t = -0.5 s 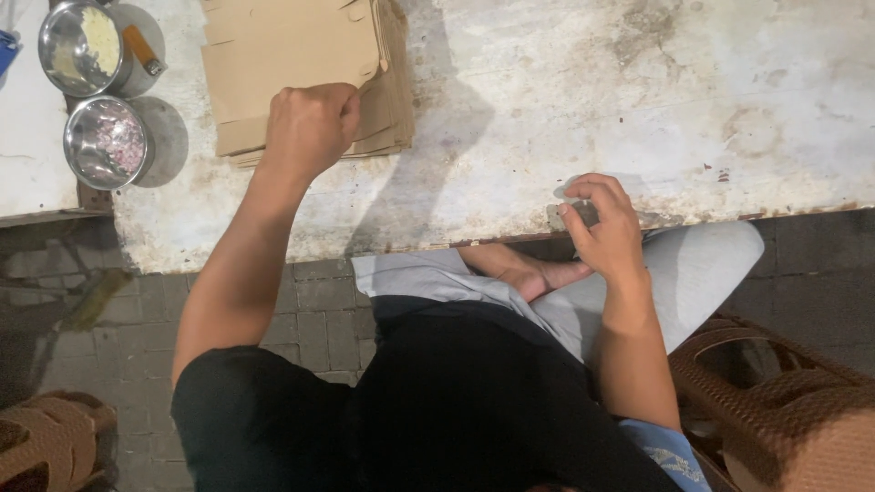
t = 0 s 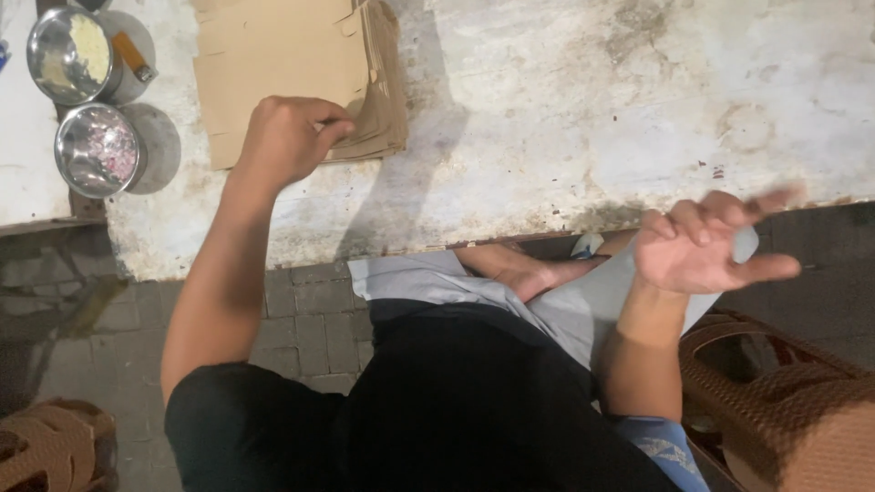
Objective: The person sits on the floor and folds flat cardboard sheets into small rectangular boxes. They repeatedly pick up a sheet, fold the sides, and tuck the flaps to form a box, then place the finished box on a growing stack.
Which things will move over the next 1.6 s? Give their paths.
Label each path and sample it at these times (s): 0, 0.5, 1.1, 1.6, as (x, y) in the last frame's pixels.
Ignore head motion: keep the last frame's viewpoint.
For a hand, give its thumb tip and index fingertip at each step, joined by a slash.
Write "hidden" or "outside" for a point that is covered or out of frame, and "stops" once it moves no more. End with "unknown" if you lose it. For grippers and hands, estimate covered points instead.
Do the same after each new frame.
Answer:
flat brown cardboard sheet: (280, 60) (280, 60) (283, 66) (324, 65)
left hand: (351, 125)/(347, 123) (367, 146)/(347, 111) (344, 115)/(339, 140) (398, 121)/(401, 130)
right hand: (795, 262)/(779, 194) (708, 236)/(684, 209) (693, 222)/(673, 203) (672, 197)/(638, 186)

